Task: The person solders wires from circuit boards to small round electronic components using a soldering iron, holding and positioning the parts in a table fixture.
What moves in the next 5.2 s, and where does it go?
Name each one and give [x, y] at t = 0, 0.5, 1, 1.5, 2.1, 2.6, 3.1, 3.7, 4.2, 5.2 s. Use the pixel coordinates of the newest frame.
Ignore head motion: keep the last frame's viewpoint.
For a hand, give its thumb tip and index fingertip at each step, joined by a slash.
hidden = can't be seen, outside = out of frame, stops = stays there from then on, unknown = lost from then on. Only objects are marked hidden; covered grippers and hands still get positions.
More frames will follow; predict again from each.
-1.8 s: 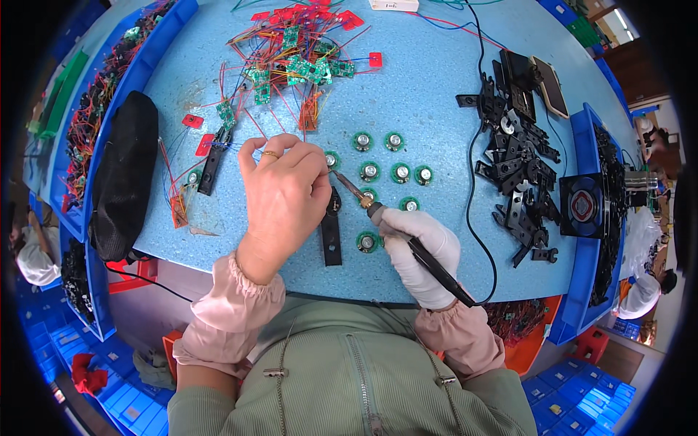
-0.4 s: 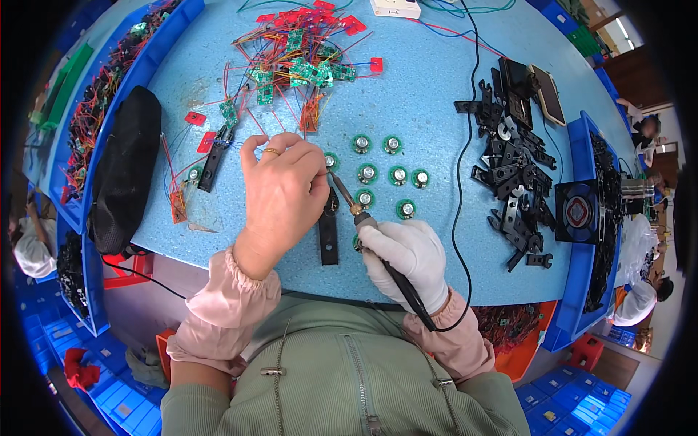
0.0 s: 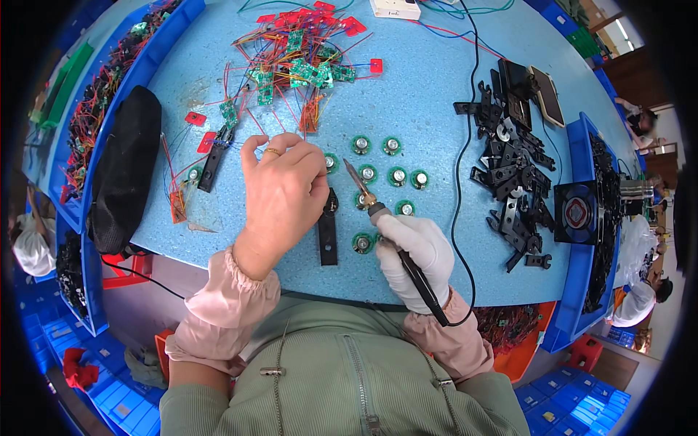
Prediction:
soldering iron: [395, 238] [398, 235] [353, 210] [347, 211] [360, 194] [363, 172] [360, 178] [359, 177] [366, 174] [357, 189]
wired circuit board assembly: [262, 129] [262, 127] [263, 129] [273, 210] [266, 209] [284, 187] [291, 188] [293, 189] [298, 191] [287, 196]
left hand: [312, 174]/[318, 172] [311, 173]/[317, 175] [309, 183]/[316, 178] [256, 232]/[264, 223] [250, 135]/[248, 131] [310, 183]/[312, 177] [319, 184]/[320, 178] [320, 176]/[323, 170] [327, 179]/[331, 174] [305, 180]/[311, 160]
right hand: [378, 244]/[377, 223] [382, 242]/[382, 219] [337, 250]/[335, 202] [335, 249]/[326, 198] [344, 225]/[341, 173] [339, 186]/[334, 164] [333, 180]/[332, 169] [337, 174]/[334, 165] [342, 169]/[341, 161] [330, 196]/[331, 181]

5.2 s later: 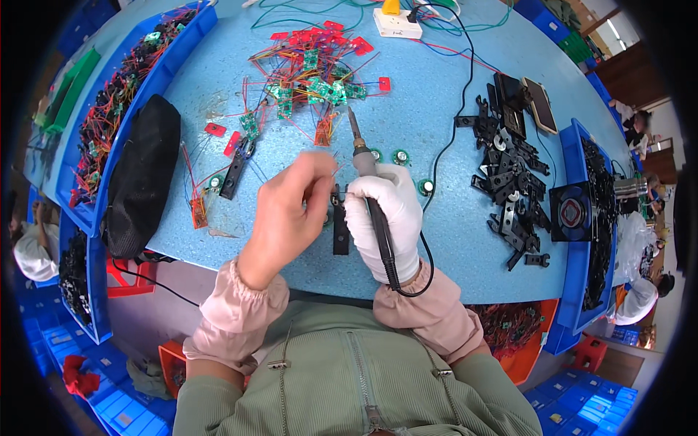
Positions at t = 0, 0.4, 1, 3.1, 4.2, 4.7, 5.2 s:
soldering iron: [372, 196] [382, 214] [416, 240] [363, 216] [363, 210] [362, 208] [362, 198]
wired circuit board assembly: [308, 203] [300, 190] [279, 193] stops
left hand: [324, 188]/[330, 169] [318, 218]/[328, 198] [319, 218]/[322, 210] [320, 220]/[323, 211] [319, 220]/[323, 211] [317, 218]/[321, 209] [325, 222]/[329, 211]
right hand: [347, 203]/[349, 189] [357, 234]/[357, 211] [401, 246]/[399, 227] [346, 244]/[345, 203] [346, 227]/[345, 191] [346, 224]/[344, 188] [354, 217]/[347, 177]

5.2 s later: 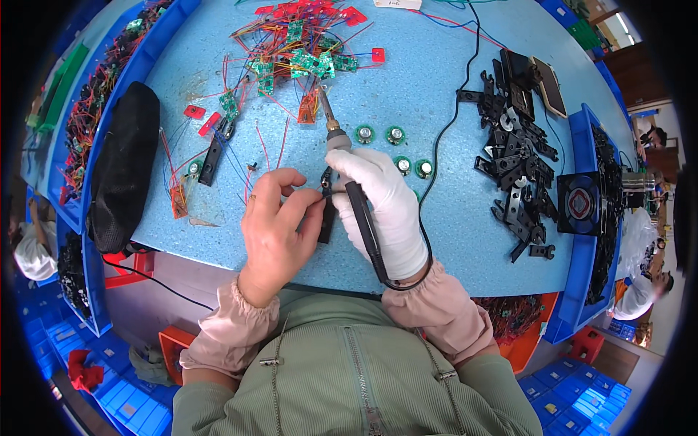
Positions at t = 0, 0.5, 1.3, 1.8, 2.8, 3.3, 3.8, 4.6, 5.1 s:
soldering iron: [351, 181] [402, 214] [408, 249] [410, 248] [504, 162] [506, 154] [530, 164] [477, 86] [481, 150]
black forked plastic bracket: [327, 209] [335, 187] [338, 184] [340, 184] [342, 180] [345, 181] [334, 190] [194, 149] [194, 149]
wired circuit board assembly: [255, 180] [251, 204] [253, 207] [253, 208] [258, 207] [258, 205] [246, 179] [155, 187] [155, 187]
black forked plastic bracket: hidden hidden hidden hidden hidden [490, 169] [427, 136] stops
black forked plastic bracket: hidden hidden hidden hidden hidden hidden hidden [400, 135] [416, 145]
left hand: [312, 207]/[315, 196] [321, 198]/[323, 193] [321, 194]/[322, 195] [320, 192]/[321, 193] [321, 192]/[321, 193] [321, 190]/[321, 191] [323, 200]/[323, 174] [277, 247]/[297, 157] [361, 212]/[363, 135]
right hand: [342, 202]/[332, 158] [380, 228]/[381, 196] [386, 252]/[394, 234] [389, 252]/[394, 235] [491, 189]/[507, 142] [488, 181]/[502, 133] [498, 185]/[532, 142] [434, 176]/[457, 124] [444, 176]/[484, 126]

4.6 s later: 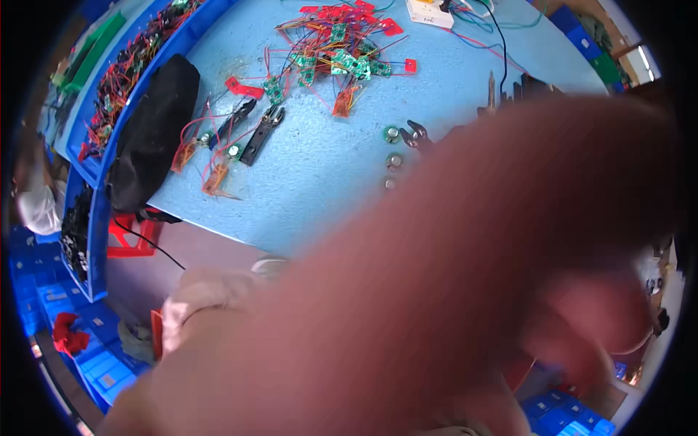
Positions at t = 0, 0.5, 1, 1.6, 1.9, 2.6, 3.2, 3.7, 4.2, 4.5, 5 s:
soldering iron: [492, 100] [491, 159] [490, 160] [477, 163] [426, 176] [431, 172] [444, 171] [432, 174] stops
black forked plastic bracket: [419, 140] [433, 149] [431, 151] [415, 164] [388, 177] [368, 184] [367, 189] [357, 181] [356, 207] stops
small round green speaker: [389, 183] [389, 183] [389, 183] [362, 180] [353, 180] [347, 178] stops
wired circuit board assembly: hidden hidden hidden hidden hidden hidden hidden hidden [340, 95] [337, 73] [308, 43]
left hand: [311, 203]/[334, 136] [387, 185]/[391, 126] [406, 199]/[407, 138] [354, 195]/[363, 167] [352, 203]/[358, 176] [373, 224]/[381, 202] [371, 245]/[396, 211] [344, 200]/[354, 179] [333, 194]/[335, 177] [348, 110]/[343, 108] [313, 31]/[312, 37]
right hand: [447, 181]/[472, 134] [456, 181]/[496, 137] [456, 180]/[495, 135] [440, 187]/[478, 138] [407, 200]/[428, 145] [410, 198]/[428, 146] [421, 196]/[445, 146] [411, 201]/[429, 147] [410, 200]/[423, 148] stops

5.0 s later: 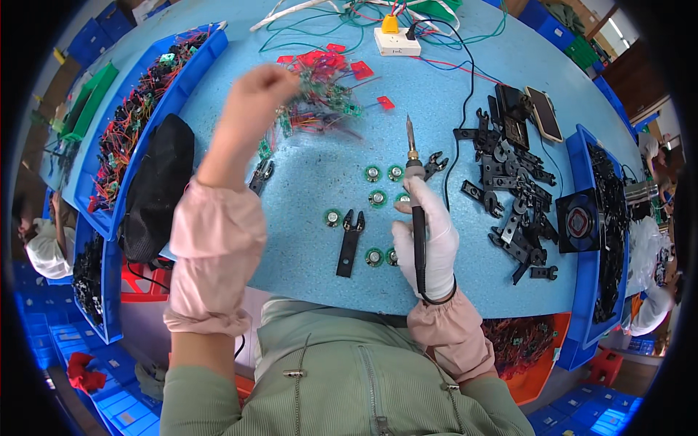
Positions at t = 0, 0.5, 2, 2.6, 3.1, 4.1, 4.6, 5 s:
soldering iron: [418, 203] [431, 203] [426, 204] [424, 204] [353, 92] [318, 84] [340, 79] [365, 111]
wired circuit board assembly: [292, 96] [299, 24] [280, 29] [274, 55] [252, 79] [201, 138] [192, 120] [179, 189]
tangled pile of wired circuit boards: [318, 96] [325, 93] [310, 97] [308, 100] [308, 100] [294, 101] [294, 98] [303, 102]
left hand: [295, 84]/[295, 89] [254, 118]/[256, 120] [282, 16]/[280, 16] [264, 47]/[264, 48] [243, 68]/[242, 71] [188, 136]/[190, 139] [173, 115]/[174, 118] [250, 199]/[249, 191]
right hand: [401, 232]/[406, 183] [411, 228]/[423, 181] [407, 226]/[417, 179] [407, 228]/[417, 183] [331, 130]/[338, 68] [307, 129]/[308, 63] [315, 121]/[326, 61] [347, 156]/[350, 79]

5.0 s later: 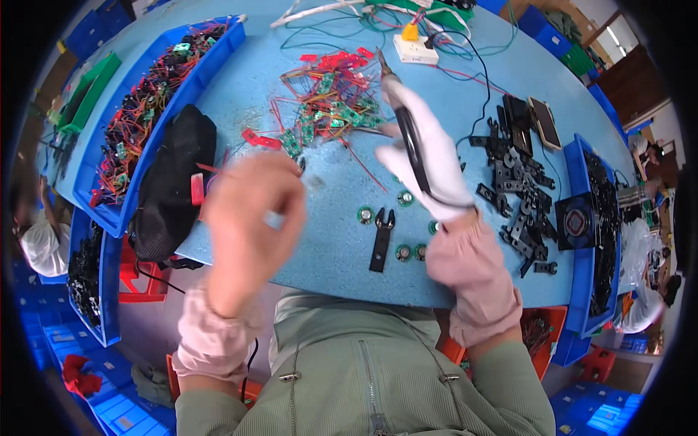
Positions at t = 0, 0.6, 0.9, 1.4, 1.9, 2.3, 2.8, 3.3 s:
soldering iron: [401, 114] [371, 208] [356, 210] [352, 210] [354, 205] [383, 205] [372, 204] [366, 201]
wired circuit board assembly: [218, 180] [279, 216] [282, 215] [283, 218] [285, 218] [278, 224] stops
left hand: [292, 194]/[297, 186] [333, 239]/[334, 231] [331, 239]/[333, 229] [330, 241]/[334, 234] [333, 247]/[339, 242] [338, 241]/[342, 235] [344, 234]/[350, 228] [339, 232]/[347, 231]
right hand: [381, 156]/[389, 83] [366, 239]/[350, 192] [354, 241]/[337, 193] [353, 235]/[334, 189] [357, 221]/[337, 180] [376, 234]/[366, 185] [365, 218]/[354, 179] [364, 217]/[346, 179]

